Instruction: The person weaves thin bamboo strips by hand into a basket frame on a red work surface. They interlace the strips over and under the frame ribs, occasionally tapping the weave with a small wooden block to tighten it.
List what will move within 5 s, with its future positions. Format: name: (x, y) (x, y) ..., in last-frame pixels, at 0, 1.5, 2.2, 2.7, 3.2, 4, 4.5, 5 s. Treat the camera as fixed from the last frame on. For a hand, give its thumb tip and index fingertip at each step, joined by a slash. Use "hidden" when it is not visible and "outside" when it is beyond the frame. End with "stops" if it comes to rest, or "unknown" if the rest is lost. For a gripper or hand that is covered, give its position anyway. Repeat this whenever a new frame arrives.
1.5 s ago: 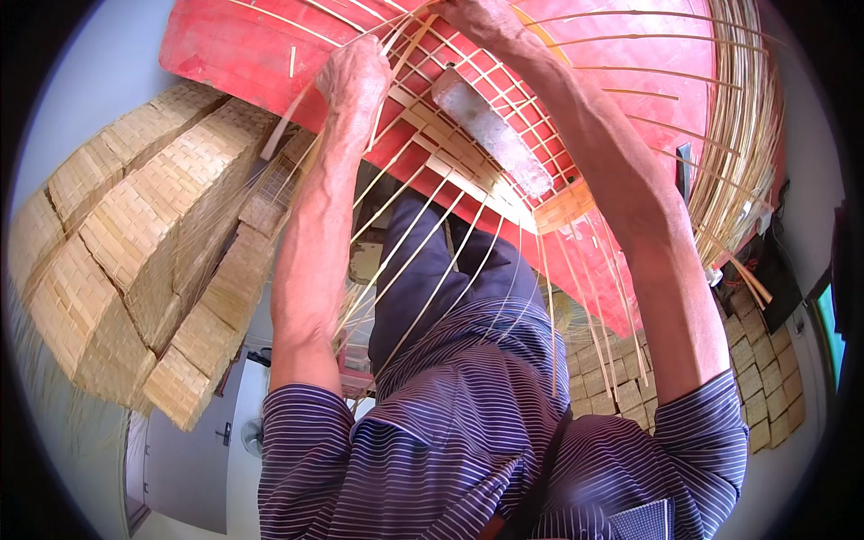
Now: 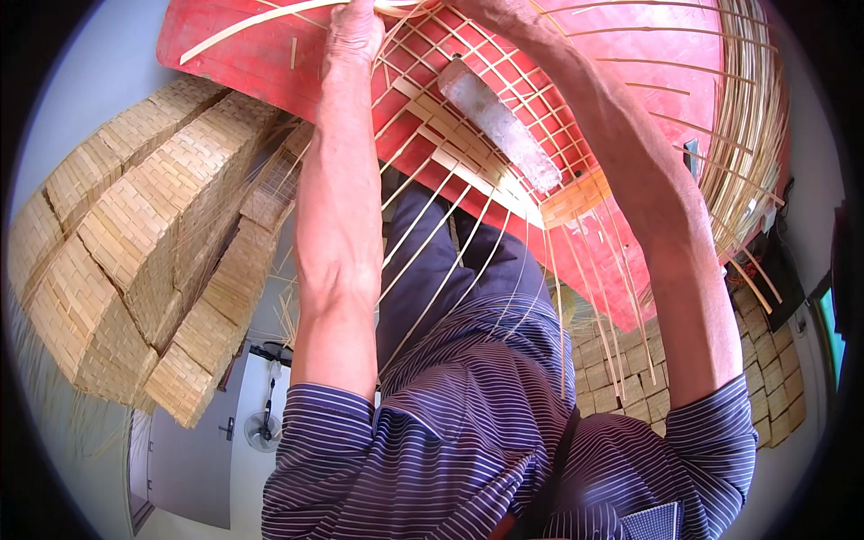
left hand: outside (425, 31)/(412, 1) (401, 23)/(397, 1) (397, 21)/outside (403, 24)/outside (361, 39)/(355, 17) (314, 38)/(334, 38) (346, 54)/(338, 45)
right hand: outside outside (447, 14)/outside (425, 12)/outside (424, 13)/outside (427, 6)/outside (432, 1)/outside (429, 8)/outside

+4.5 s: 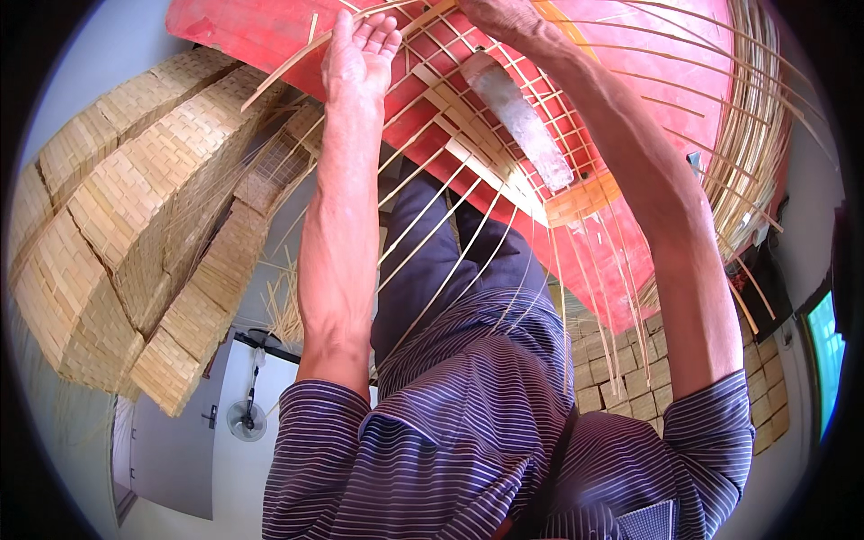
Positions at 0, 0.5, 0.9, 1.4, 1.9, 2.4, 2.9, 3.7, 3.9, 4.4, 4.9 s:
left hand: (343, 14)/(361, 17) (372, 34)/(364, 25) (371, 2)/(369, 8) outside outside/(361, 3) outside outside (398, 44)/(397, 47) (347, 35)/(359, 41) (385, 47)/(368, 50) (374, 37)/(380, 43)
right hand: outside outside (459, 1)/outside (461, 1)/outside (456, 0)/outside outside (467, 7)/outside (428, 14)/(434, 9) (430, 14)/(430, 8) (441, 9)/(444, 3) (425, 10)/(440, 0)

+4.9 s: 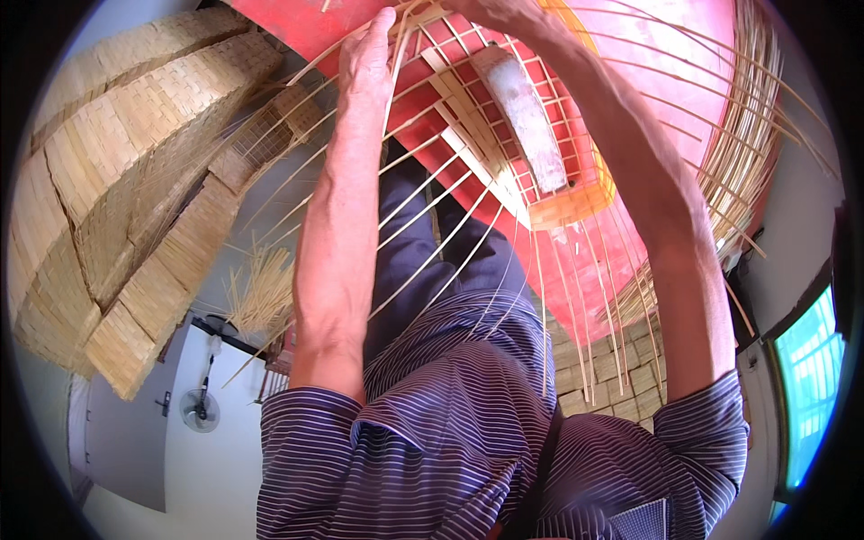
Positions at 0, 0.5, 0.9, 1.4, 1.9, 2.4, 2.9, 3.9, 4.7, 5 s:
left hand: (389, 13)/(391, 22) (380, 12)/(380, 15) (380, 15)/(370, 10) (373, 11)/(370, 4) (370, 5)/(377, 17) outside (428, 37)/(410, 23) (336, 13)/(353, 21) (351, 18)/(354, 21) (335, 14)/(335, 18)
right hand: outside outside outside outside (473, 13)/outside outside outside outside outside (432, 19)/outside

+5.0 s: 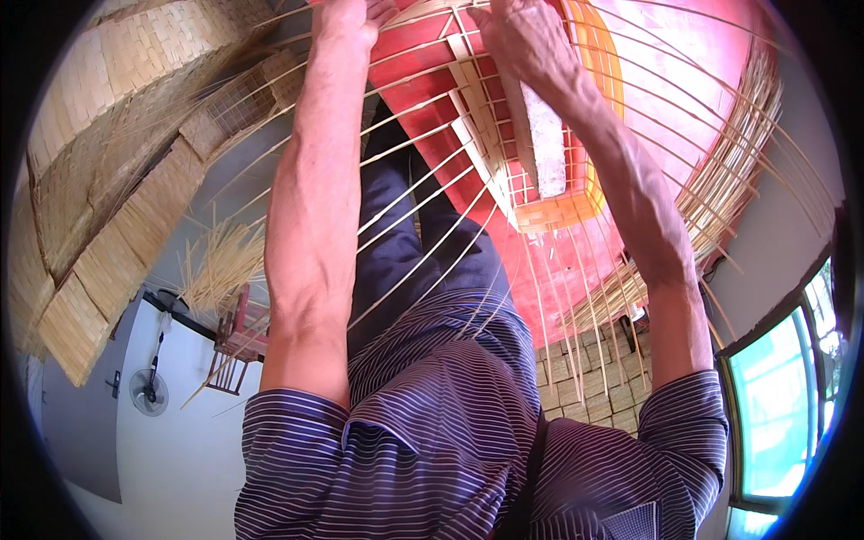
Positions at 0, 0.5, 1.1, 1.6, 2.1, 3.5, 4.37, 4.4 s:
reddish-gray rectangular block: (539, 130) (539, 130) (539, 130) (539, 130) (539, 130) (645, 194) (689, 225) (689, 220)
left hand: outside outside outside outside outside outside (348, 28)/outside (341, 33)/outside
right hand: (472, 4)/outside outside outside outside outside (625, 201)/(639, 184) (685, 223)/(688, 226) (685, 217)/(689, 219)

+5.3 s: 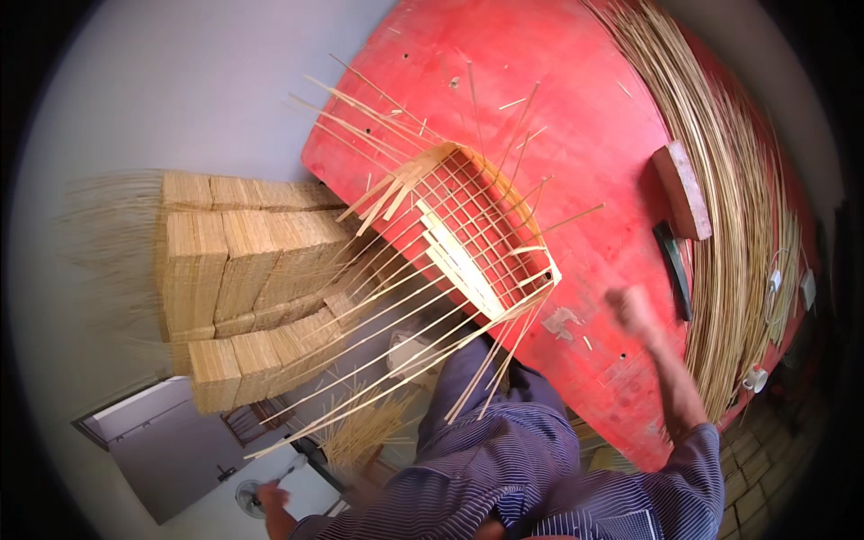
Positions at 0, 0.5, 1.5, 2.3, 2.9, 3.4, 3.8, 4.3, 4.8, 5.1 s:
partly woven bamboo basket frame: (479, 232) (479, 231) (488, 234) (480, 197) (480, 216) (527, 248) (554, 240) (539, 264) (538, 252) (544, 246)
left hand: (277, 477)/(272, 478) (457, 401)/(442, 386) (414, 388)/(421, 395) (417, 311)/(415, 315) (418, 295)/(417, 298) (413, 252)/(414, 253) (436, 196)/(454, 164) (460, 215)/(465, 206) (472, 203)/(468, 197) (472, 203)/(471, 193)
right hand: (617, 298)/(611, 292) (502, 330)/(508, 311) (538, 329)/(539, 328) (584, 336)/(574, 328) (614, 337)/(584, 330) (657, 341)/(615, 345) (641, 319)/(642, 322) (428, 274)/(432, 239) (429, 236)/(440, 234) (485, 212)/(493, 215)

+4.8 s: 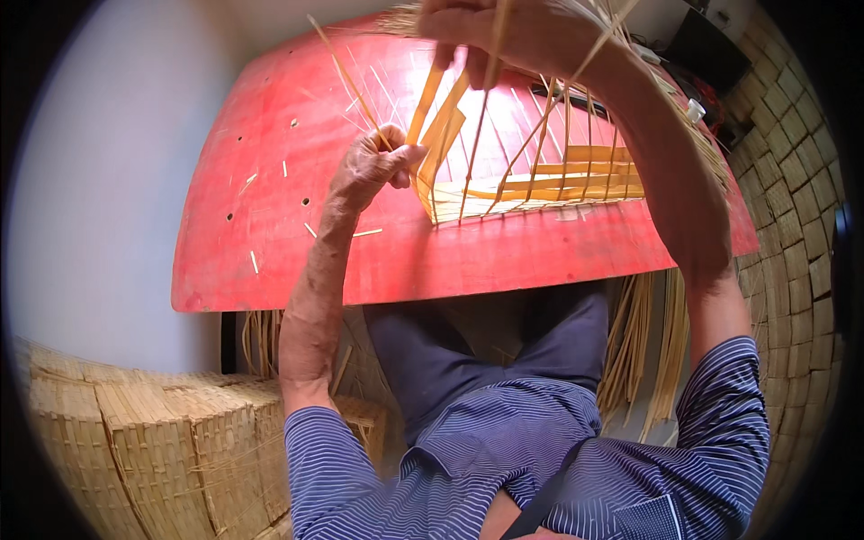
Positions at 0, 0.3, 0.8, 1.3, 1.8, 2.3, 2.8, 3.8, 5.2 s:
partly woven bamboo basket frame: (529, 182) (526, 178) (514, 176) (510, 170) (513, 169) (509, 167) (520, 167) (519, 163) (516, 155)
left hand: (423, 147)/(411, 152) (421, 149)/(412, 145) (419, 143)/(418, 134) (417, 118)/(412, 117) (455, 197)/(440, 150) (452, 185)/(438, 148) (448, 182)/(440, 150) (445, 139)/(433, 152) (448, 152)/(441, 155)
right hand: (430, 27)/(438, 50) (471, 23)/(479, 42) (424, 72)/(426, 84) (433, 80)/(418, 87) (433, 46)/(416, 87) (542, 121)/(526, 123) (474, 104)/(478, 124) (468, 128)/(472, 121) (476, 133)/(484, 137)

